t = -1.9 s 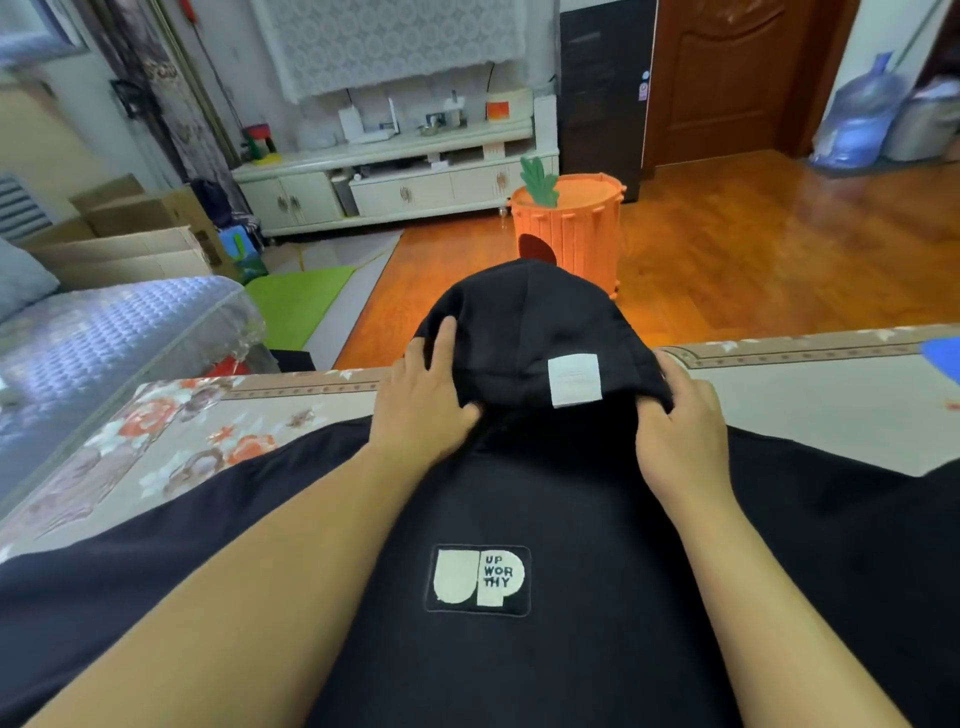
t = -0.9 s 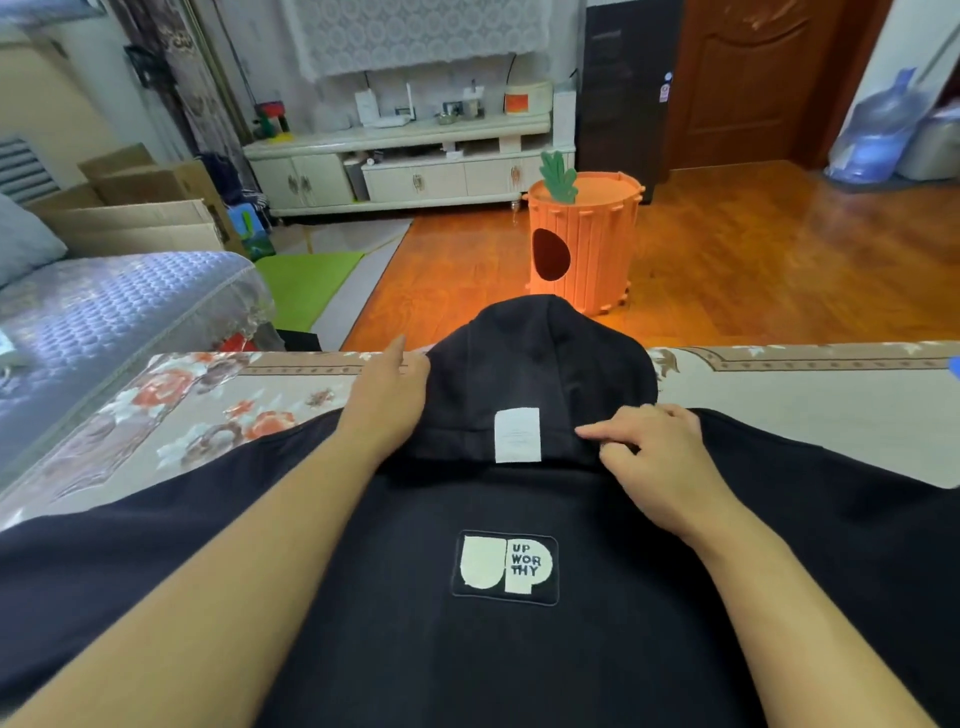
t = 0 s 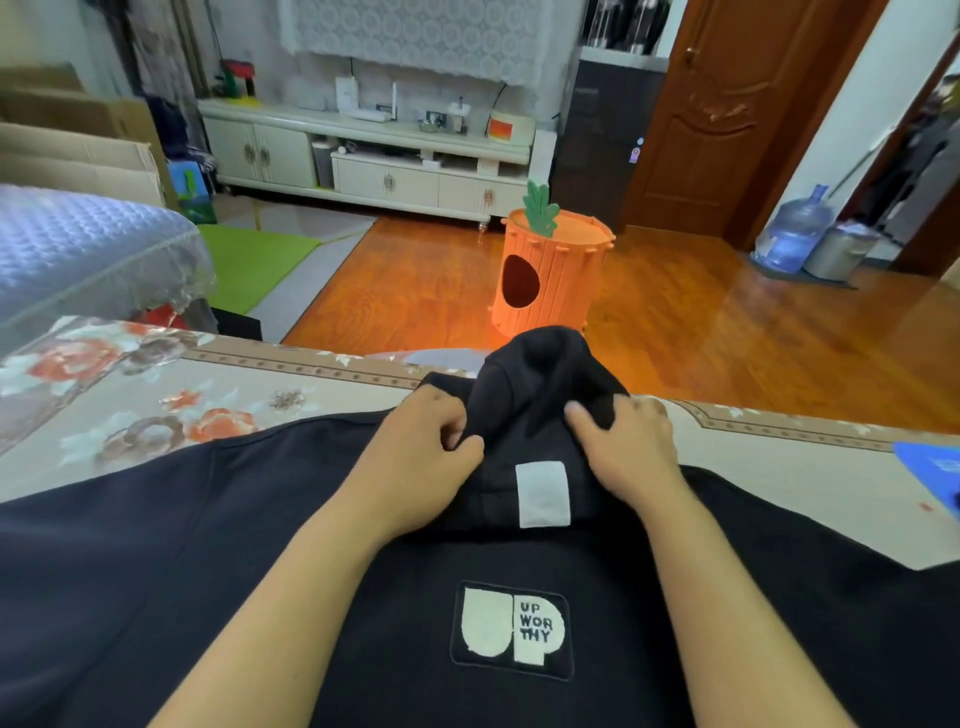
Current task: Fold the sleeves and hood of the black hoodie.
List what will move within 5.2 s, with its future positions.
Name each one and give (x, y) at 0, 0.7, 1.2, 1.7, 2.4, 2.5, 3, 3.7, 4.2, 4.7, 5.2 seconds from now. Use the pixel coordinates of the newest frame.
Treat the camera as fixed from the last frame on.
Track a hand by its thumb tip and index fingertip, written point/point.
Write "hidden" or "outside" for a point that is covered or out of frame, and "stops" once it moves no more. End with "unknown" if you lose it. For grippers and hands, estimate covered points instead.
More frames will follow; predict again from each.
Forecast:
black hoodie: (507, 638) (521, 639) (527, 655) (524, 664) (510, 658) (511, 659) (507, 656) (507, 660) (507, 667) (509, 661) (502, 668)
left hand: (477, 438)/(441, 450) (464, 392)/(455, 378) (461, 367)/(449, 351) (365, 388)/(380, 388) (419, 384)/(425, 370) (468, 397)/(456, 352) (456, 423)/(448, 433) (449, 372)/(425, 351) (489, 429)/(464, 365) (441, 393)/(446, 389) (454, 430)/(425, 376)
right hand: (571, 404)/(597, 413) (600, 418)/(607, 439) (577, 360)/(609, 410) (643, 429)/(637, 460) (651, 540)/(566, 498) (637, 541)/(582, 459) (593, 374)/(594, 404) (611, 367)/(602, 392) (596, 404)/(597, 392) (589, 374)/(574, 405) (572, 422)/(600, 403)

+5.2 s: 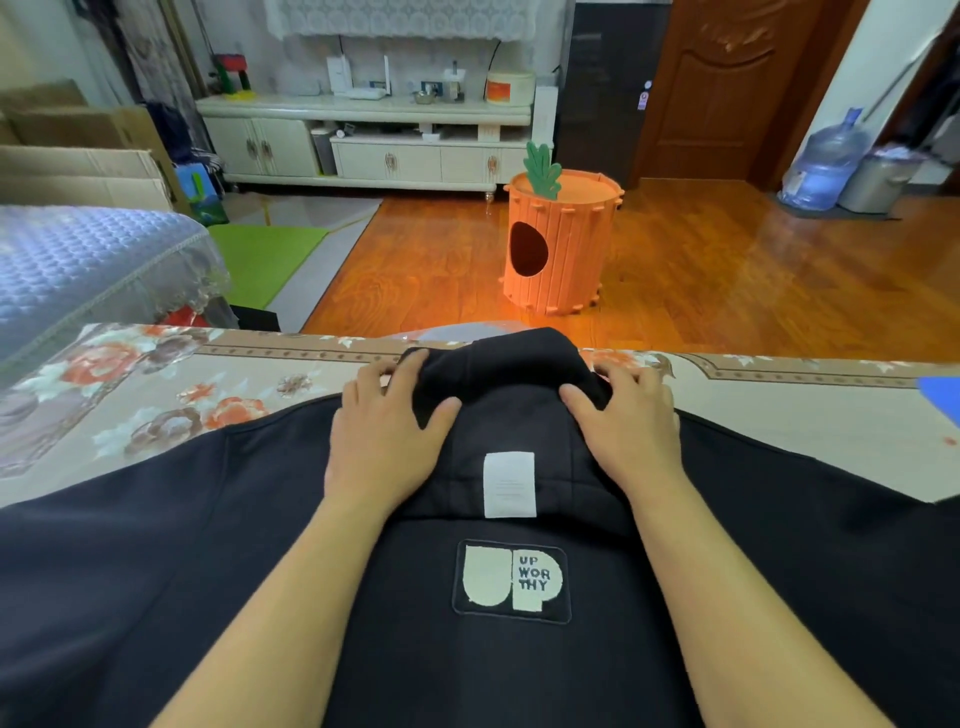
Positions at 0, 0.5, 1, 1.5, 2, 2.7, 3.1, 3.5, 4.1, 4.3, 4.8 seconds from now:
black hoodie: (510, 618) (511, 632) outside (496, 703) outside outside outside outside (506, 672) (510, 678) outside
left hand: (449, 399)/(418, 350) (373, 438)/(377, 404) (263, 639)/(270, 633) (322, 472)/(311, 438) (454, 723)/(450, 705) outside/(496, 644) outside/(511, 645) outside/(570, 717) (446, 497)/(417, 433) (442, 482)/(422, 430) (492, 562)/(466, 479)
right hand: (567, 384)/(597, 363) (580, 468)/(592, 417) (815, 678)/(793, 651) (701, 535)/(679, 481) (665, 521)/(634, 436) (737, 435)/(739, 394) (645, 495)/(651, 419) (593, 545)/(605, 466) (575, 471)/(603, 423) (609, 455)/(632, 423) (562, 544)/(573, 472)

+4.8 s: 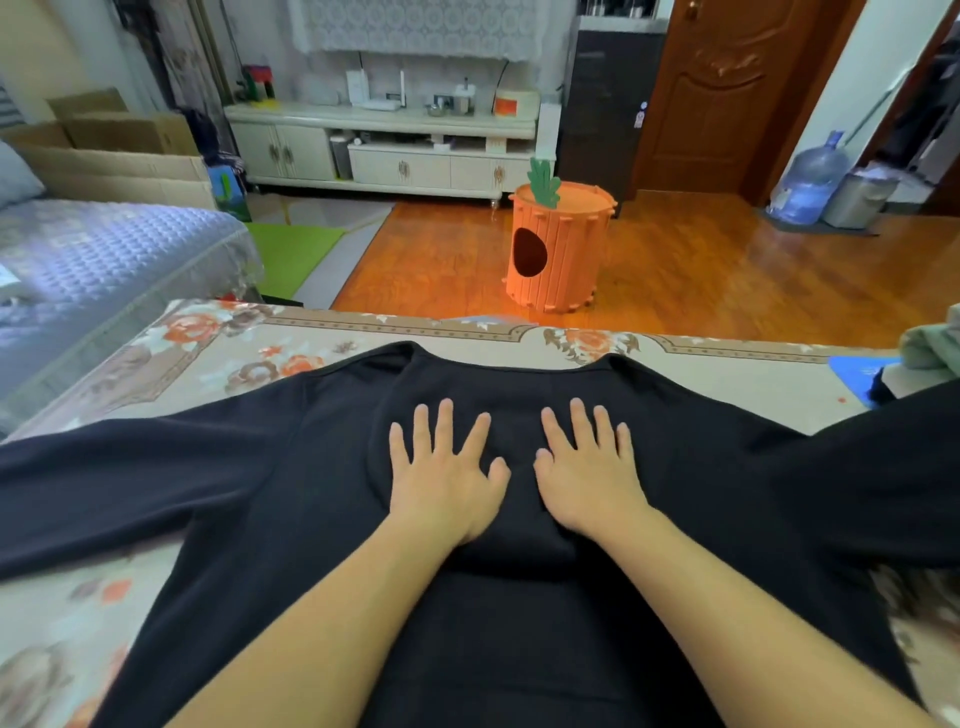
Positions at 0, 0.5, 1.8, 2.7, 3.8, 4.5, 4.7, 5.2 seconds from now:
black hoodie: (510, 578) (460, 611) (376, 650) (488, 673) (509, 708) (516, 677) (516, 677) outside
left hand: (497, 457)/(479, 407) (289, 594)/(280, 527) outside (212, 517)/(204, 483) (206, 510)/(230, 490) (377, 469)/(359, 426) (359, 488)/(346, 453) (240, 530)/(245, 543)
right hand: (545, 449)/(555, 405) (497, 486)/(504, 441) (326, 425)/(348, 401) (722, 470)/(742, 467) (452, 624)/(448, 535) (463, 637)/(460, 547) (463, 637)/(462, 546) (498, 647)/(482, 569)

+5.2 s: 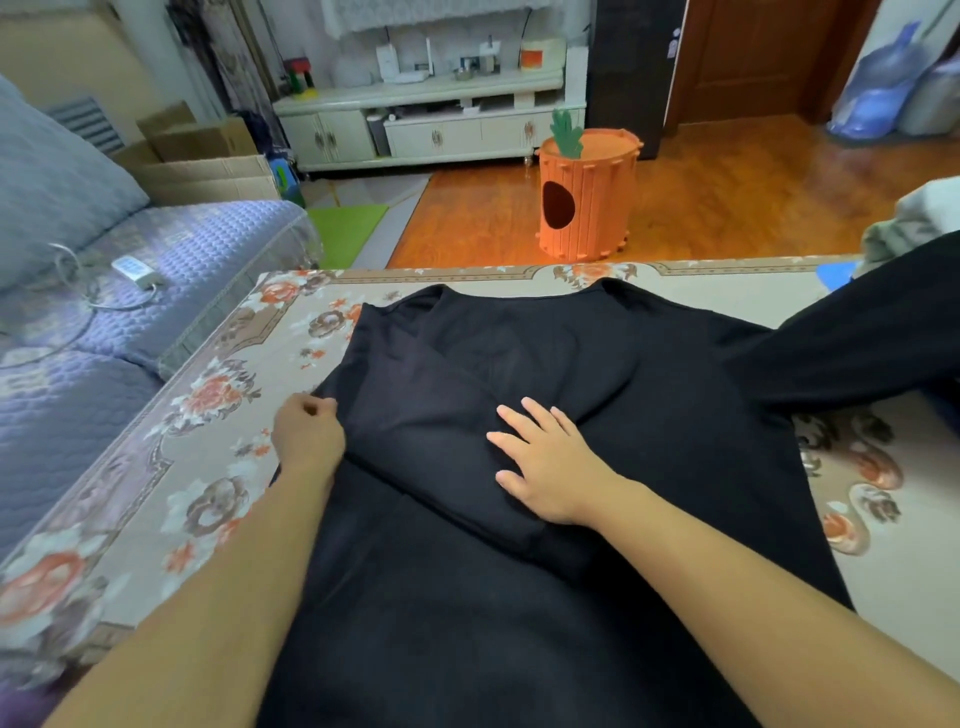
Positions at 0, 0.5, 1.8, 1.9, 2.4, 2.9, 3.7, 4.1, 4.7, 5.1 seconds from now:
black hoodie: (533, 503) (530, 484) (563, 513) (542, 504) (530, 502) (527, 500) (518, 492) (522, 498) (519, 497) (511, 486)
left hand: (331, 404)/(335, 413) (674, 473)/(660, 428) (390, 356)/(440, 375) (385, 410)/(424, 432) (418, 425)/(406, 401) (435, 470)/(434, 439) (458, 437)/(461, 449) (463, 451)/(450, 431) (572, 470)/(564, 445) (555, 475)/(558, 450)
right hand: (500, 467)/(491, 427) outside (554, 429)/(541, 378) (592, 442)/(576, 400) (741, 420)/(744, 375) (784, 422)/(743, 371) (681, 331)/(672, 320) (667, 358)/(675, 336) (747, 366)/(737, 366) (761, 455)/(740, 384)

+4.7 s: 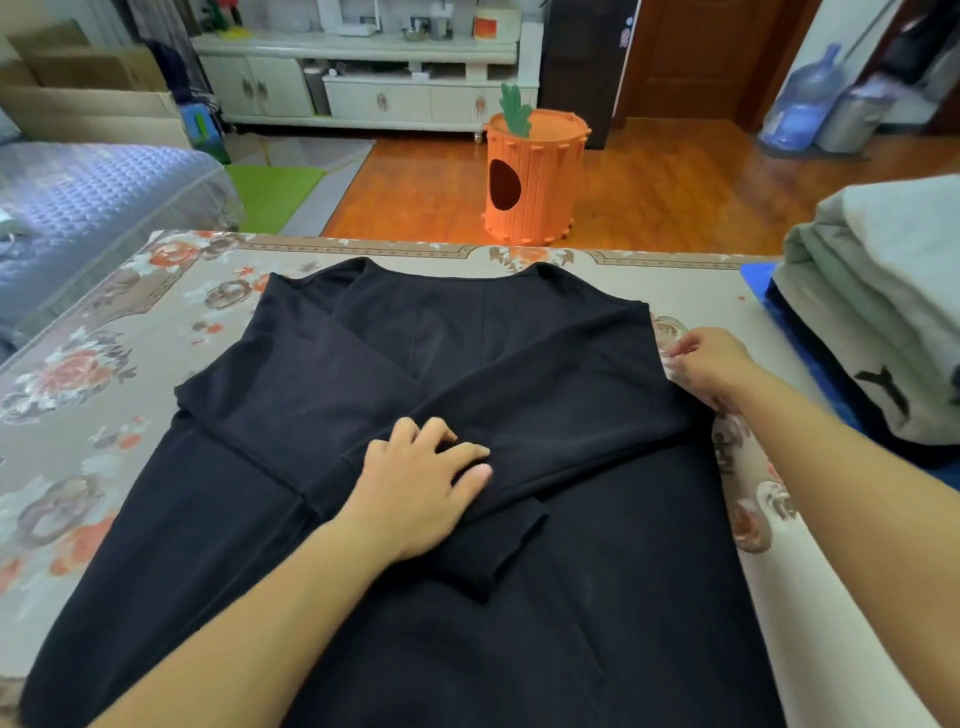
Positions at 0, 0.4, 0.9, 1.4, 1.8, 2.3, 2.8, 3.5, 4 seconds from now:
black hoodie: (435, 495) (424, 484) (423, 489) (423, 480) (426, 480) (442, 497) (418, 500) (455, 451) (507, 473)
left hand: (487, 470)/(484, 441) (470, 474)/(477, 445) (461, 474)/(471, 449) (457, 480)/(474, 463) (461, 485)/(480, 453) (434, 477)/(437, 448) (109, 558)/(75, 584) (261, 299)/(247, 273) (227, 455)/(185, 465)
right hand: (672, 361)/(663, 361) (679, 452)/(664, 380) (681, 412)/(655, 373) (645, 309)/(616, 297) (598, 320)/(591, 296) (577, 352)/(583, 309) (374, 305)/(396, 283) (570, 296)/(614, 286) (582, 414)/(588, 390)

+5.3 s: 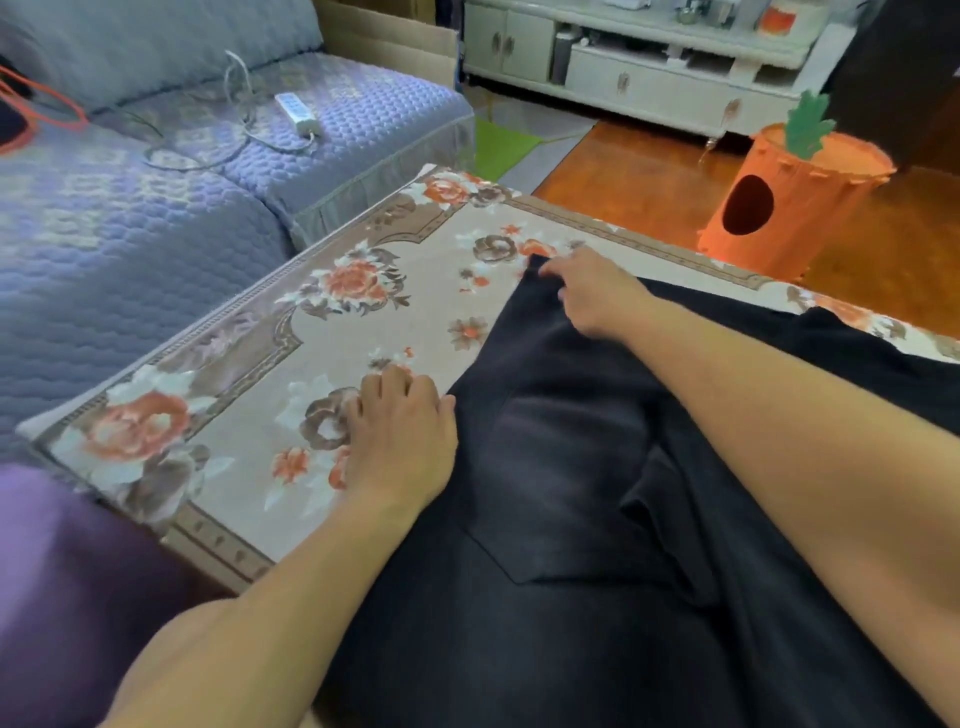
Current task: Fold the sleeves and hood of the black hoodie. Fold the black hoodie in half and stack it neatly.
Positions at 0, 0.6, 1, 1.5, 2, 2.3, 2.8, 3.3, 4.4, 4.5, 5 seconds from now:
black hoodie: (705, 525) (689, 511) (689, 511) (689, 505) (721, 532) (786, 585) (786, 585) (786, 585) (823, 617) (801, 566) (769, 525)
left hand: (439, 394)/(420, 408) (439, 397)/(424, 411) (444, 393)/(432, 407) (446, 402)/(436, 409) (452, 407)/(466, 377) (588, 516)/(615, 445) outside (592, 619)/(607, 603) (393, 668)/(469, 680) (425, 536)/(461, 549) (784, 676)/(784, 586)
right hand: (572, 290)/(544, 271) (562, 265)/(535, 256) (548, 267)/(530, 268) (576, 250)/(557, 241) (559, 434)/(563, 396) (882, 668)/(888, 583) outside outside outside outside outside

